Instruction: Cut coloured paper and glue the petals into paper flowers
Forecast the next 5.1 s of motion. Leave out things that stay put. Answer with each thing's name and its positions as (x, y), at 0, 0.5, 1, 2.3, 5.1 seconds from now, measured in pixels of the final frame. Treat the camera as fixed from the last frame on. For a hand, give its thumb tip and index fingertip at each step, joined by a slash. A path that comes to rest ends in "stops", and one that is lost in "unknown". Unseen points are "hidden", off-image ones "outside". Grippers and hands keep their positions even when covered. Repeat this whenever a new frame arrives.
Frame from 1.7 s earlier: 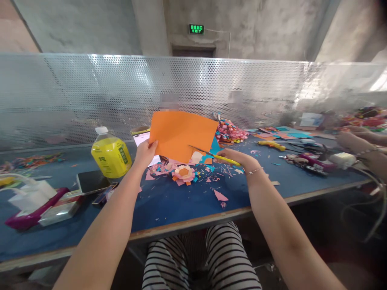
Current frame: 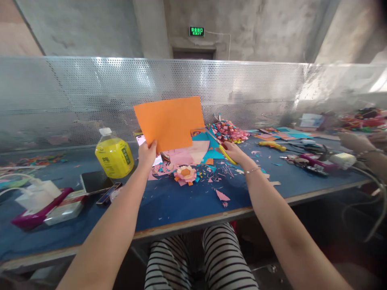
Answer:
large orange paper sheet: (170, 123) (192, 136) (193, 138) (185, 141) (189, 150)
scissors with yellow and red handles: (221, 147) (228, 139) (228, 139) hidden (216, 147)
right hand: (217, 150)/(221, 151) (211, 142)/(214, 139) (210, 142)/(213, 142) unknown

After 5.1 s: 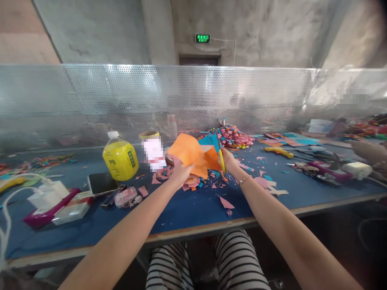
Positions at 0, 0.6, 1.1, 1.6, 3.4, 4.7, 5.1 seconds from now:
large orange paper sheet: (193, 154) (191, 141) (162, 134) (172, 134) (177, 136) (185, 139) (187, 139)
scissors with yellow and red handles: (220, 152) (238, 144) (212, 152) (208, 156) (211, 155) hidden (214, 155)
right hand: (218, 159)/(219, 154) (221, 145)/(230, 146) (206, 155)/(210, 163) (201, 158)/(206, 166) (203, 155)/(205, 161) unknown

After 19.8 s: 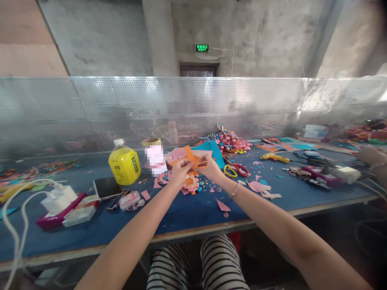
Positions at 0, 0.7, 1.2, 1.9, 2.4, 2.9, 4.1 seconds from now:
narrow orange paper strip: (192, 156) (189, 162) (192, 162) (196, 163) (197, 166) stops
left hand: (196, 163)/(193, 163) (190, 166)/(183, 165) (189, 162)/(187, 165) (193, 166)/(191, 166) (198, 167)/(195, 169) (197, 171)/(195, 170) (198, 168)/(194, 166)
right hand: (195, 170)/(200, 162) (192, 174)/(195, 174) (198, 168)/(200, 168) (205, 164)/(203, 161) (200, 164)/(201, 164) (201, 164)/(205, 164) (199, 164)/(204, 166)

